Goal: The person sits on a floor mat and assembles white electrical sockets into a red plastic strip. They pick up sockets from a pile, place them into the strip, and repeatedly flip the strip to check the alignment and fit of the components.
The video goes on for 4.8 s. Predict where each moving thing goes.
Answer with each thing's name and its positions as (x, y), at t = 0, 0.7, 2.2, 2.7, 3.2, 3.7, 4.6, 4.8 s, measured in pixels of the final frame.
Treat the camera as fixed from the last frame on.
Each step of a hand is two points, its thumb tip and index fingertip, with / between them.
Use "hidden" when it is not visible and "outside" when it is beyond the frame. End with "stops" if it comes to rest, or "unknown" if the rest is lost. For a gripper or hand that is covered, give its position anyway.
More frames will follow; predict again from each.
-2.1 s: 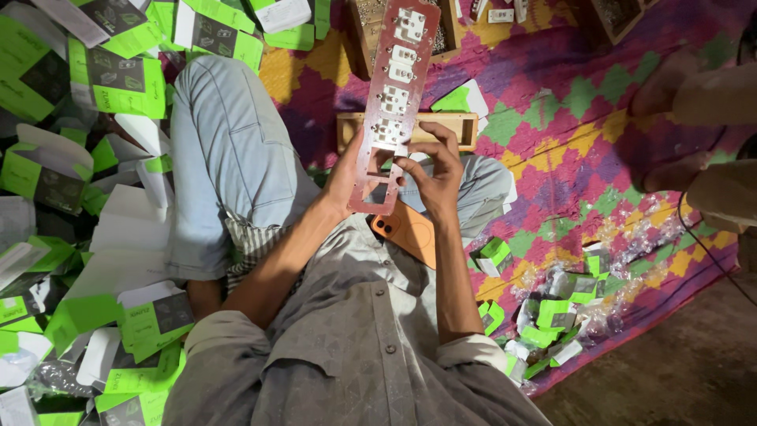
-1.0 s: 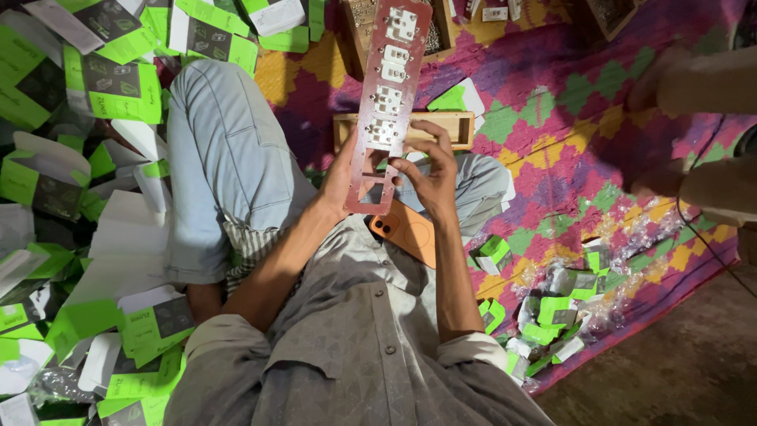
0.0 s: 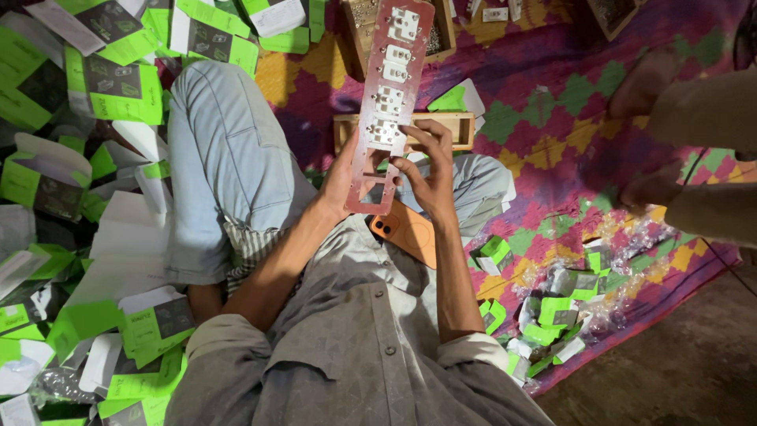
red switchboard strip with white sockets: (389, 105) (389, 107) (422, 108) (364, 158) (366, 170) (361, 180) (351, 143) (355, 143)
left hand: (352, 129)/(393, 132) (352, 129)/(391, 132) (372, 150)/(370, 121) (380, 176)/(378, 164) (381, 189)/(376, 177) (372, 195)/(367, 179) (370, 158)/(361, 152) (374, 158)/(365, 146)
right hand: (391, 162)/(405, 137) (393, 161)/(407, 140) (404, 166)/(423, 128) (410, 178)/(409, 148) (454, 99)/(463, 84) (473, 9)/outside (431, 167)/(431, 151) (437, 169)/(429, 150)

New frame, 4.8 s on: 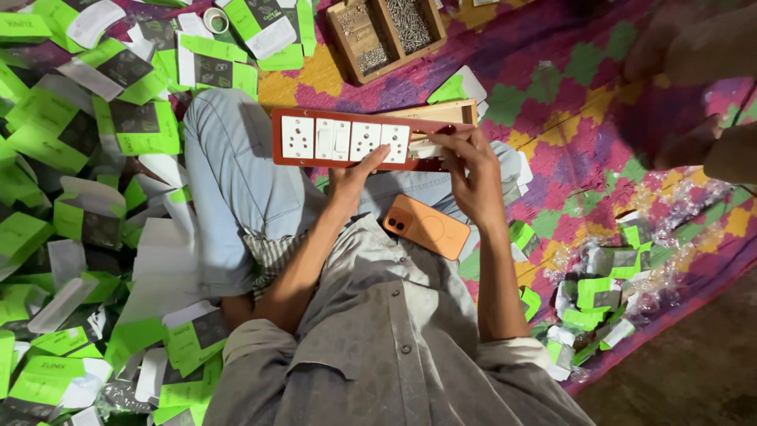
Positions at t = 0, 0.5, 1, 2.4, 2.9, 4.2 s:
red switchboard strip with white sockets: (364, 142) (370, 144) (367, 144) (382, 153) (380, 154) (372, 150)
left hand: (385, 154)/(375, 144) (391, 158)/(383, 149) (386, 157)/(379, 149) (394, 165)/(384, 161) (393, 165)/(384, 155) (393, 168)/(386, 153)
right hand: (446, 155)/(435, 137) (428, 143)/(430, 125) (406, 172)/(424, 138) (411, 44)/(404, 45) (413, 25)/(424, 21) (426, 155)/(429, 142)

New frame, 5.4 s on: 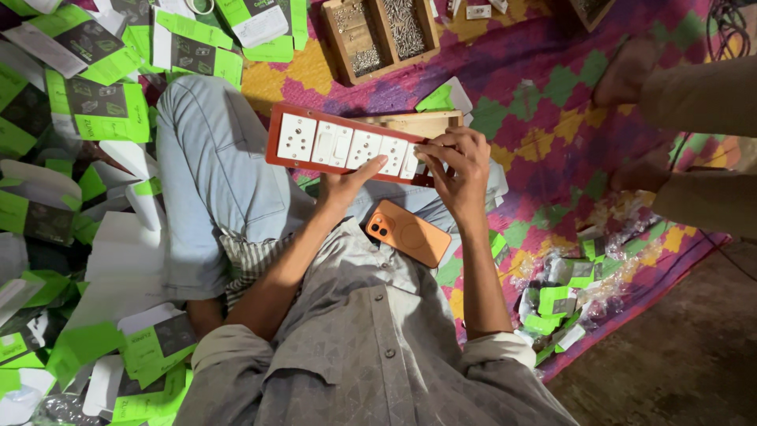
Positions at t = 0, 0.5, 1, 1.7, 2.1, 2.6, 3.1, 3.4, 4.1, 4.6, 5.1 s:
red switchboard strip with white sockets: (362, 146) (364, 153) (365, 154) (362, 150) (363, 151) (360, 147) (358, 149) (361, 148) (371, 199) (377, 206) (416, 290)
small white switch module: (410, 162) (412, 163) (412, 166) (412, 165) (413, 165) (415, 163) (412, 162) (417, 164) (439, 192) (436, 191) (462, 219)
left hand: (381, 164)/(373, 155) (382, 170)/(375, 157) (380, 170)/(372, 157) (377, 166)/(369, 153) (380, 168)/(372, 157) (377, 166)/(370, 154) (376, 167)/(370, 156) (379, 170)/(373, 158) (398, 209)/(398, 202) (402, 208)/(395, 194) (424, 290)/(427, 278)
right hand: (421, 156)/(423, 146) (415, 159)/(420, 148) (415, 158)/(415, 148) (415, 152)/(410, 146) (416, 154)/(415, 146) (412, 152)/(422, 139) (416, 152)/(417, 147) (422, 154)/(423, 152) (460, 175)/(459, 189) (456, 175)/(457, 183) (483, 221)/(492, 232)

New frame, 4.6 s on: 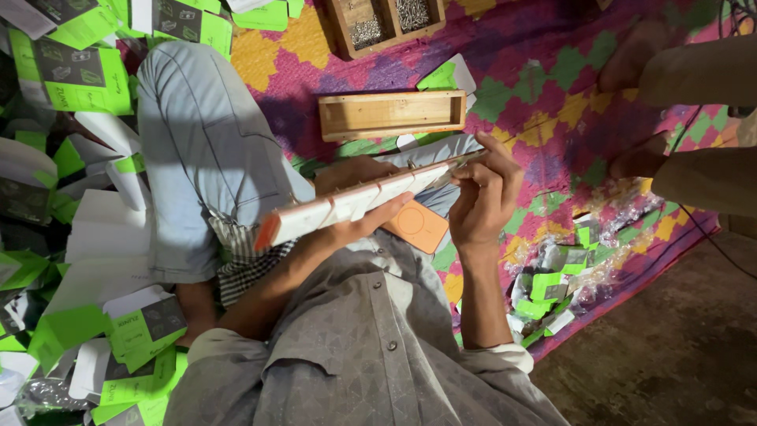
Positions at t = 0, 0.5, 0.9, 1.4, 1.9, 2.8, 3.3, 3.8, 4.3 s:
red switchboard strip with white sockets: (381, 193) (422, 282) (476, 309) (478, 307) (478, 302) (473, 297) (470, 289) (450, 280) (363, 178)
small white switch module: (442, 178) (472, 209) (511, 258) (512, 258) (510, 251) (500, 241) (493, 235) (488, 213) (427, 167)
left hand: (407, 196)/(402, 181) (430, 282)/(435, 271) (460, 338)/(478, 344) (467, 345)/(485, 345) (478, 340)/(485, 341) (474, 346)/(481, 329) (464, 332)/(476, 322) (450, 296)/(454, 283) (395, 189)/(387, 174)
right hand: (465, 161)/(466, 170) (493, 212)/(501, 223) (542, 255)/(555, 257) (551, 257)/(571, 260) (554, 253)/(580, 256) (525, 243)/(549, 234) (517, 232)/(540, 229) (517, 221)/(547, 209) (437, 152)/(443, 145)

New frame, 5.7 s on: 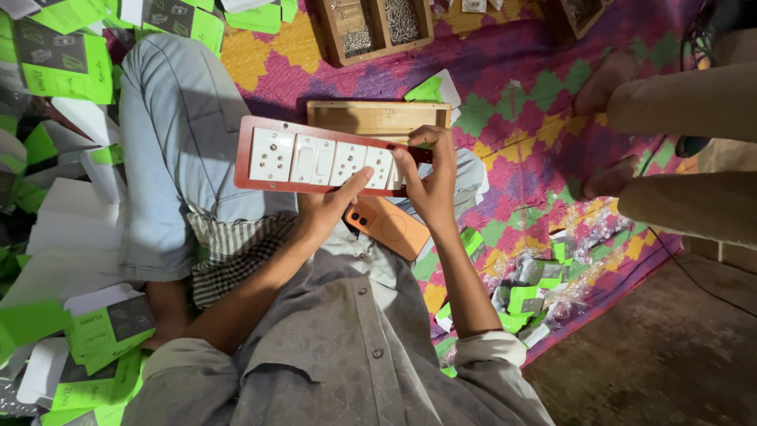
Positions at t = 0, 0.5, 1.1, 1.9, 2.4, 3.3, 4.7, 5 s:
red switchboard strip with white sockets: (342, 159) (340, 158) (352, 167) (336, 148) (347, 153) (318, 108) (310, 88) (313, 88)
small white switch module: (396, 172) (400, 172) (400, 180) (394, 169) (396, 175) hidden (302, 43) (307, 44)
left hand: (367, 175)/(359, 179) (366, 174)/(356, 179) (375, 183)/(366, 168) (358, 169)/(349, 160) (371, 215)/(357, 202) (319, 96)/(328, 54) (277, 59)/(321, 50) (280, 59)/(321, 47)
right hand: (397, 149)/(411, 150) (401, 156)/(401, 151) (398, 165)/(400, 156) (418, 148)/(420, 150) (435, 153)/(429, 176) (487, 92)/(468, 85) (346, 32)/(337, 17) (344, 31)/(340, 19)

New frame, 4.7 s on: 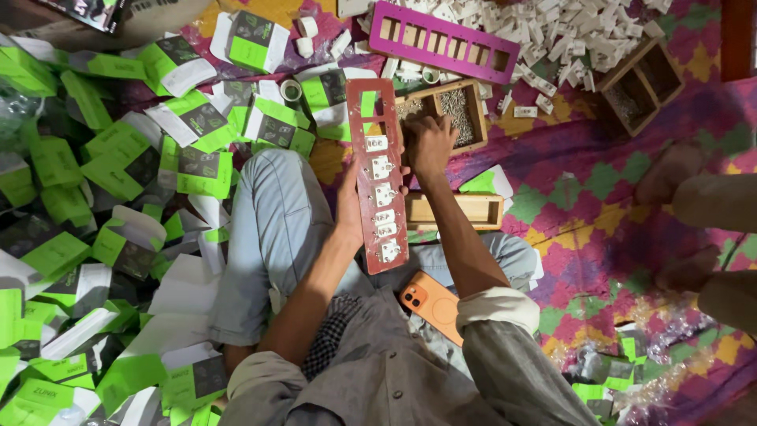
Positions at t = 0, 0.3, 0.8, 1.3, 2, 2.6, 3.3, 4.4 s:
red switchboard strip with white sockets: (380, 178) (382, 178) (401, 203) (419, 240) stops
small white switch module: (376, 143) (381, 144) (407, 167) (429, 206) stops
left hand: (355, 156)/(391, 147) (358, 157)/(392, 145) (385, 174)/(419, 176) (408, 211)/(432, 223) (409, 216)/(434, 230) (409, 216)/(436, 230) (406, 214)/(433, 229) (404, 216)/(430, 226)
right hand: (412, 128)/(405, 117) (410, 127)/(408, 118) (445, 192)/(449, 190) (450, 225)/(455, 216) stops

